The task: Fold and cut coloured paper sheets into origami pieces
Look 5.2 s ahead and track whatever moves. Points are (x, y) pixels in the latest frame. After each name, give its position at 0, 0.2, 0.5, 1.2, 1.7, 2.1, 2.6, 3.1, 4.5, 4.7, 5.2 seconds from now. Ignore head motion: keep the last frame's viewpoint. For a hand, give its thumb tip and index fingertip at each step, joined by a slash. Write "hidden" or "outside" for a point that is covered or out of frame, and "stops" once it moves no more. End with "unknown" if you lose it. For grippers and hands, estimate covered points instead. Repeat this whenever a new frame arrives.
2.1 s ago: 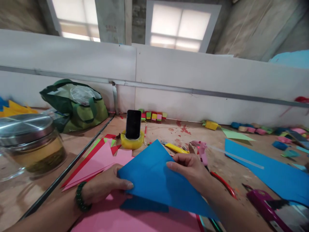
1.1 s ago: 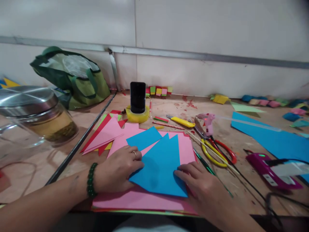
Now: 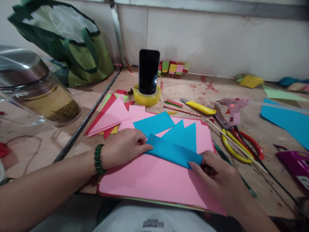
left hand: (152, 146)/(137, 149) (153, 145)/(138, 148) (152, 146)/(138, 149) (148, 146)/(135, 150) (149, 146)/(135, 150) (149, 148)/(158, 145) (151, 136)/(156, 123) (150, 146)/(161, 145) (145, 165)/(150, 164) (144, 165)/(147, 164) (133, 161)/(139, 158)
right hand: (192, 163)/(203, 174) (192, 162)/(204, 174) (192, 162)/(204, 173) (191, 158)/(204, 170) (190, 158)/(201, 169) (189, 157)/(200, 169) (190, 158)/(202, 170) (189, 159)/(202, 170) (182, 170)/(173, 168) (199, 176)/(189, 174) (217, 183)/(198, 179)

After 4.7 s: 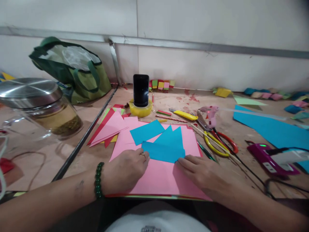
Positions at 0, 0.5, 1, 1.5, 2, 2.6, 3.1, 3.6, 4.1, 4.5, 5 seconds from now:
large blue paper sheet: (163, 152) (163, 153) (168, 155) (171, 157) (171, 157) (180, 169) (177, 172) hidden hidden hidden (176, 173)
green craft knife: (207, 153) (207, 153) (207, 153) (207, 153) (215, 162) (230, 175) (226, 197) (227, 203) (216, 202) (208, 202) (206, 201)
left hand: (142, 167)/(144, 167) (132, 164)/(137, 162) (142, 172)/(149, 168) (149, 181)/(150, 168) (169, 163)/(166, 143) (171, 171)/(166, 174) (168, 169)/(169, 151) unknown
right hand: (188, 171)/(181, 171) (202, 174)/(187, 173) (170, 175)/(157, 165) (199, 174)/(186, 168) (227, 172)/(225, 174) (252, 192)/(239, 179) (241, 205)/(227, 194) (235, 208)/(225, 201) (228, 209)/(218, 202) (218, 208)/(208, 201) (218, 207)/(208, 200)

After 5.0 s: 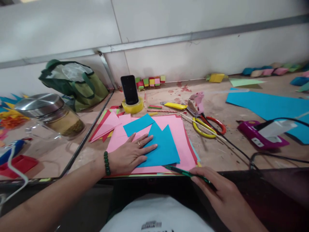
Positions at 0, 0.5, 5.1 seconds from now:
green craft knife: (188, 175) (182, 176) (210, 145)
small blue paper rectangle: (139, 124) (139, 124) (108, 116)
left hand: (147, 157)/(157, 146) (148, 158)/(158, 147) (107, 120)/(107, 113)
right hand: (196, 178)/(190, 175) (187, 179)/(184, 176) unknown

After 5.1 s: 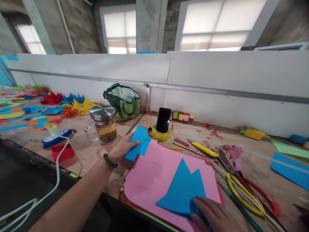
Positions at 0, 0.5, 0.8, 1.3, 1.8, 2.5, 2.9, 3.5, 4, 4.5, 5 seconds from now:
large blue paper sheet: hidden (185, 196) (185, 204) (174, 189) (177, 182) (175, 179) (178, 181) (183, 186) (185, 218) (182, 207) (180, 196)
blue paper strip offcut: (135, 147) (139, 156) stops
small blue paper rectangle: (141, 137) (152, 148) stops
left hand: (142, 141)/(141, 133) (174, 208)/(178, 191) (166, 186)/(170, 189) (157, 177)/(162, 158) (173, 203)/(171, 181) (162, 191)/(173, 188) (154, 184)/(157, 181) (166, 198)/(174, 198) (166, 214)/(174, 216) (160, 210)/(165, 212) (163, 194)/(152, 202)

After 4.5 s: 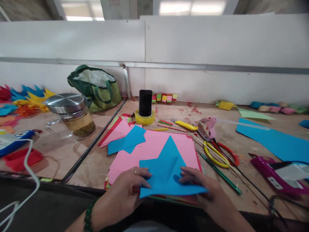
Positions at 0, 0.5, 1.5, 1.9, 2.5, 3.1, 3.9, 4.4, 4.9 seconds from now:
large blue paper sheet: (167, 179) (165, 171) (167, 175) (168, 173) (168, 175) (166, 175) (165, 172) (163, 176) (163, 176)
left hand: (146, 188)/(151, 188) (149, 173)/(139, 183) (153, 164)/(148, 168) (152, 161)/(142, 169) (149, 160)/(147, 166) (146, 162)/(145, 169) unknown
right hand: (187, 188)/(182, 172) (180, 167)/(187, 172) (178, 171)/(186, 174) (184, 162)/(185, 157) (184, 165)/(185, 150) (187, 163)/(190, 149) (189, 162)/(194, 149) (189, 163)/(194, 149) (189, 163)/(192, 150)

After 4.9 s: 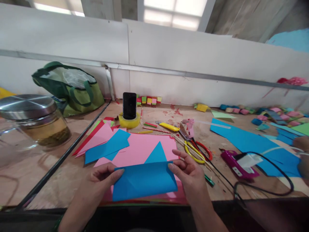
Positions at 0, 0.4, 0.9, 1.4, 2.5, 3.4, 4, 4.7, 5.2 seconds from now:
large blue paper sheet: (144, 180) (149, 178) (145, 179) (148, 166) (143, 170) (147, 171) (146, 170) stops
left hand: (124, 170)/(114, 179) (125, 166)/(116, 176) (124, 167)/(119, 176) (129, 159)/(131, 158) (122, 177)/(141, 182) (130, 182)/(141, 186) (129, 181)/(142, 185) (115, 192)/(123, 184) (109, 193)/(124, 185)
right hand: (169, 163)/(172, 150) (170, 162)/(174, 149) (167, 162)/(172, 149) (163, 156)/(167, 144) (151, 180)/(141, 185) (159, 189)/(160, 195) (161, 183)/(150, 184) (157, 185)/(149, 188) (166, 187)/(160, 192)

